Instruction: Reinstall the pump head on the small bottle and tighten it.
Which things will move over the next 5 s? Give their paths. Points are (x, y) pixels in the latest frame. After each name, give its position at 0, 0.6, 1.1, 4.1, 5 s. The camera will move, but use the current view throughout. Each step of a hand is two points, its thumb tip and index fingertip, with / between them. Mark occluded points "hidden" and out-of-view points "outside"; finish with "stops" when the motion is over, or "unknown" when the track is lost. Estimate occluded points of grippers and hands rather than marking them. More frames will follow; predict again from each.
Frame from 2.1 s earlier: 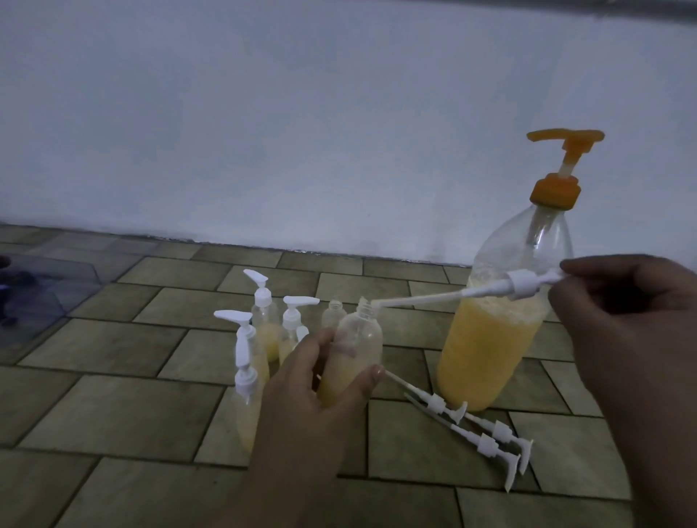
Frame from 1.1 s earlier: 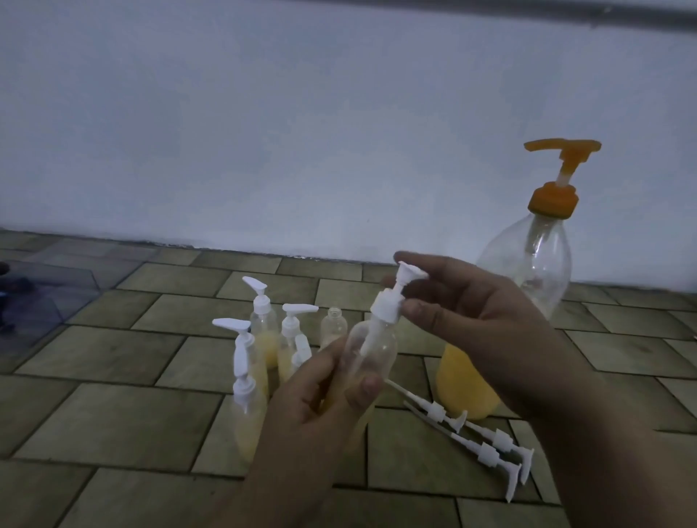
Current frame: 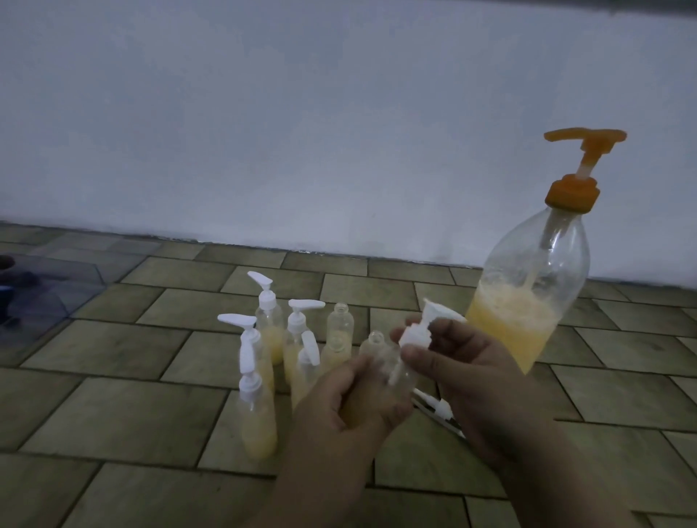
small clear bottle of yellow liquid: (380, 389) (378, 423) (363, 423) (361, 415) (361, 415)
small clear bottle of yellow liquid: (340, 326) (340, 326) (340, 326) (356, 247) (386, 262)
white pump head: (415, 337) (399, 389) (369, 385) (364, 378) (364, 378)
white pump head: (504, 458) (504, 458) (504, 458) (562, 357) (562, 175)
left hand: (417, 414)/(386, 348) (405, 440)/(376, 388) (391, 427)/(368, 407) (377, 221)/(359, 203) (436, 269)/(422, 220)
right hand: (415, 363)/(400, 331) (376, 413)/(381, 379) (362, 399)/(367, 377) (530, 361)/(540, 337) (532, 186)/(517, 162)

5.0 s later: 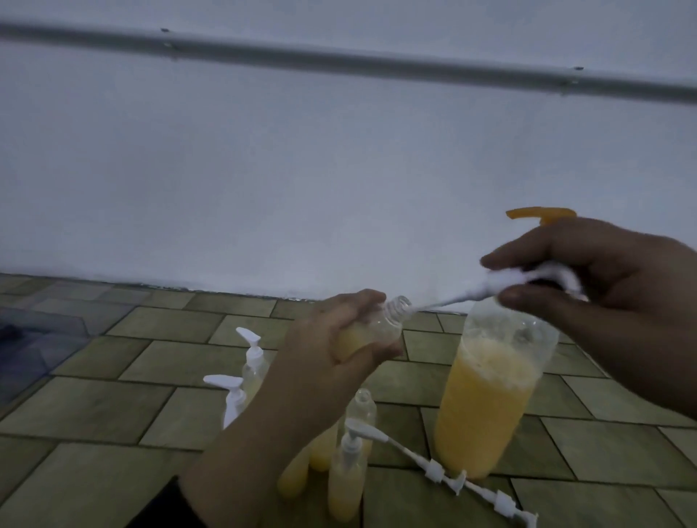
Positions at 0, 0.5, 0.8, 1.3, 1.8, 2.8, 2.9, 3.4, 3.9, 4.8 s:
small clear bottle of yellow liquid: (367, 332) (377, 329) (376, 328) (375, 333) (378, 333) (381, 290) (382, 291) (354, 331) (349, 378) (348, 384)
white pump head: (504, 283) (401, 294) (398, 281) (400, 281) (405, 285) (414, 279) (409, 275) (369, 286) (356, 344) (354, 348)
white pump head: (504, 504) (504, 504) (504, 504) (504, 504) (504, 504) (504, 504) (504, 504) (504, 504) (504, 504) (491, 494)
left hand: (412, 342)/(398, 294) (408, 329)/(408, 294) (409, 322)/(410, 290) (402, 323)/(405, 289) (409, 326)/(410, 298) (407, 298)/(391, 250) (408, 302)/(386, 259) (383, 309)/(361, 280) (352, 337)/(360, 335) (335, 419)/(344, 379)
right hand: (486, 280)/(474, 255) (402, 289)/(398, 249) (413, 282)/(400, 276) (422, 289)/(409, 266) (415, 284)/(400, 271) (404, 253)/(411, 278) (399, 259)/(405, 265) (429, 320)/(442, 291) outside/(462, 497) outside/(484, 508)

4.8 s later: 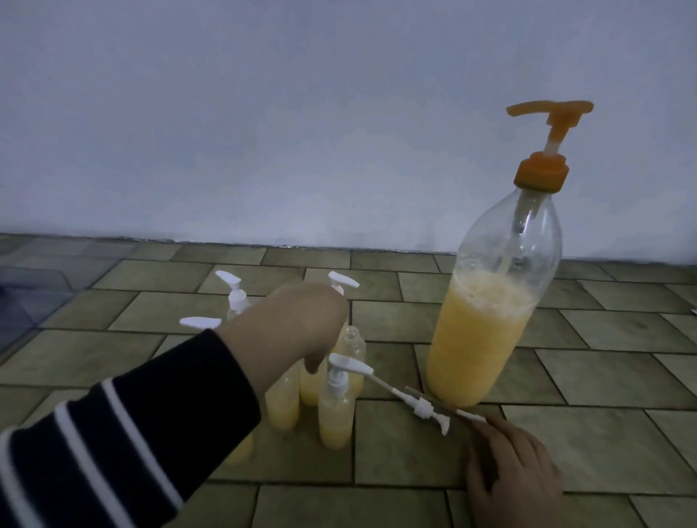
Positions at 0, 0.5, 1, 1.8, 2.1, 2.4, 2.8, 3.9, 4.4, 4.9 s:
small clear bottle of yellow liquid: (313, 379) (308, 368) (298, 260) (248, 244) (302, 249) (298, 247) (298, 246) (305, 260) (296, 229) (312, 284)
white pump head: (479, 420) (489, 441) (490, 327) (431, 183) (363, 140) (315, 174) (306, 163) (315, 191) (319, 189) (317, 223)
left hand: (322, 356)/(332, 318) (315, 345)/(324, 321) (317, 256)/(309, 235) (320, 266)/(308, 215) (369, 275)/(359, 223) (345, 262)/(347, 250) (353, 261)/(357, 243) (353, 273)/(356, 251) (344, 242)/(324, 200) (335, 260)/(326, 246)
right hand: (472, 455)/(474, 433) (468, 448)/(472, 454) (486, 352)/(492, 321) (463, 228)/(448, 193) (367, 176)/(370, 178) (362, 161)/(333, 176) (333, 172)/(342, 192) (338, 225)/(350, 213) (333, 229)/(355, 186) (473, 393)/(494, 359)

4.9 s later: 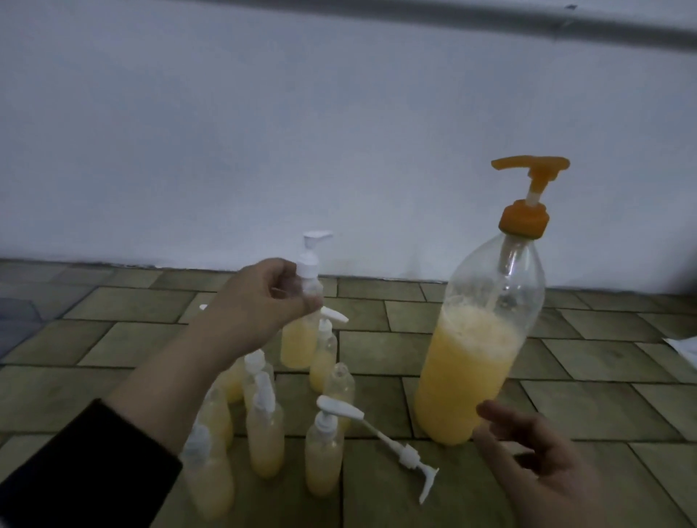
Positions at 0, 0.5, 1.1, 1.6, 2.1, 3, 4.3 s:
small clear bottle of yellow liquid: (302, 323) (301, 397) (293, 413) stops
small clear bottle of yellow liquid: (340, 392) (340, 392) (340, 392) (344, 394) (353, 334) (287, 310) (297, 340)
white pump head: (308, 265) (313, 347) hidden hidden (285, 373) stops
white pump head: (408, 456) (408, 456) (413, 461) (416, 466) (464, 442) (493, 236) (318, 234)
left hand: (325, 297)/(315, 282) (319, 386)/(323, 361) (332, 378)/(384, 344) (332, 387)/(369, 371) (348, 333)/(367, 302) (319, 325)/(314, 264) (318, 282)/(347, 275)
right hand: (464, 435)/(485, 401) (415, 474)/(410, 463) (412, 458)/(402, 465) (400, 465)/(403, 476) (443, 455)/(446, 425) (522, 243)/(482, 206) (358, 229)/(340, 216)

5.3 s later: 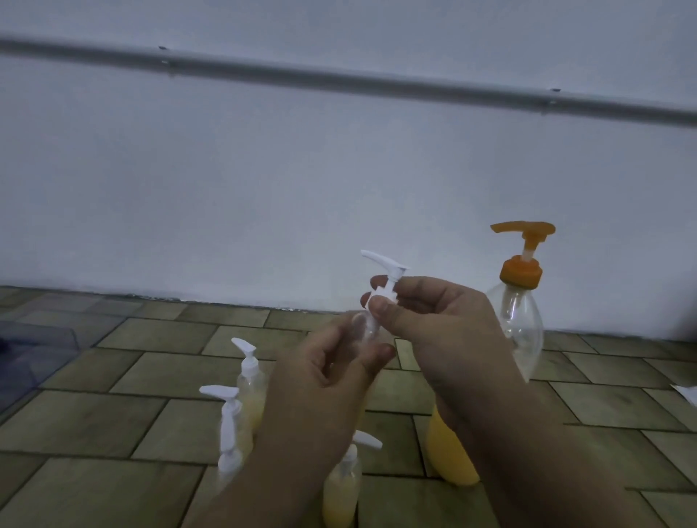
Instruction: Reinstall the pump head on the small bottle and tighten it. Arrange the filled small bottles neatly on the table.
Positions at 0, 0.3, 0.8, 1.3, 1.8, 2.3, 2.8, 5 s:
small clear bottle of yellow liquid: (339, 397) (339, 397) (339, 397) (339, 397) (339, 397) (339, 397) (332, 383) (314, 361)
small clear bottle of yellow liquid: (357, 348) (389, 358) (402, 428) (381, 462) (387, 462) (387, 462) (387, 462) hidden
small clear bottle of yellow liquid: (253, 395) (253, 395) (253, 395) (253, 395) (253, 395) (253, 395) (261, 389) (279, 358)
white pump head: (341, 361) (341, 361) (341, 361) (341, 361) (341, 361) (341, 361) (331, 355) (317, 334)
white pump head: (382, 299) (422, 294) (412, 387) (390, 427) (391, 429) (391, 429) (391, 429) hidden
left hand: (392, 352)/(390, 316) (359, 341)/(344, 301) (168, 428)/(178, 410) (191, 496)/(188, 477) (179, 477)/(191, 449) (242, 418)/(244, 380) (262, 408)/(268, 374) unknown
right hand: (371, 301)/(370, 283) (416, 298)/(410, 277) (402, 392)/(399, 378) (379, 446)/(381, 420) (410, 475)/(391, 418) (376, 401)/(359, 357) (330, 399)/(323, 370) unknown

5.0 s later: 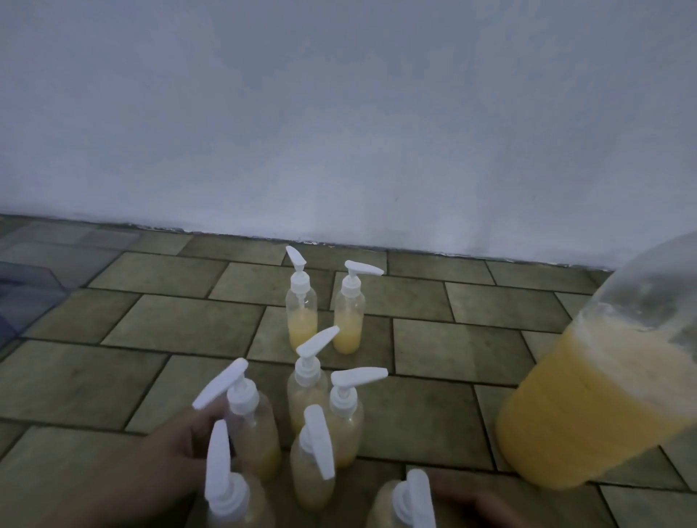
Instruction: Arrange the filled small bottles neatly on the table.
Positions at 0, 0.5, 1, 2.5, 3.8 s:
small clear bottle of yellow liquid: (344, 432) (344, 432) (344, 432) (344, 428) (309, 355)
small clear bottle of yellow liquid: hidden hidden (451, 446) (392, 321) (392, 321)
small clear bottle of yellow liquid: hidden (248, 396) (241, 345) (256, 310) (256, 310)
small clear bottle of yellow liquid: (308, 400) (308, 400) (308, 400) (306, 395) (237, 349)
white pump head: (343, 397) (343, 397) (343, 397) (339, 397) (308, 320)
white pump head: hidden hidden (462, 405) (400, 287) (400, 287)

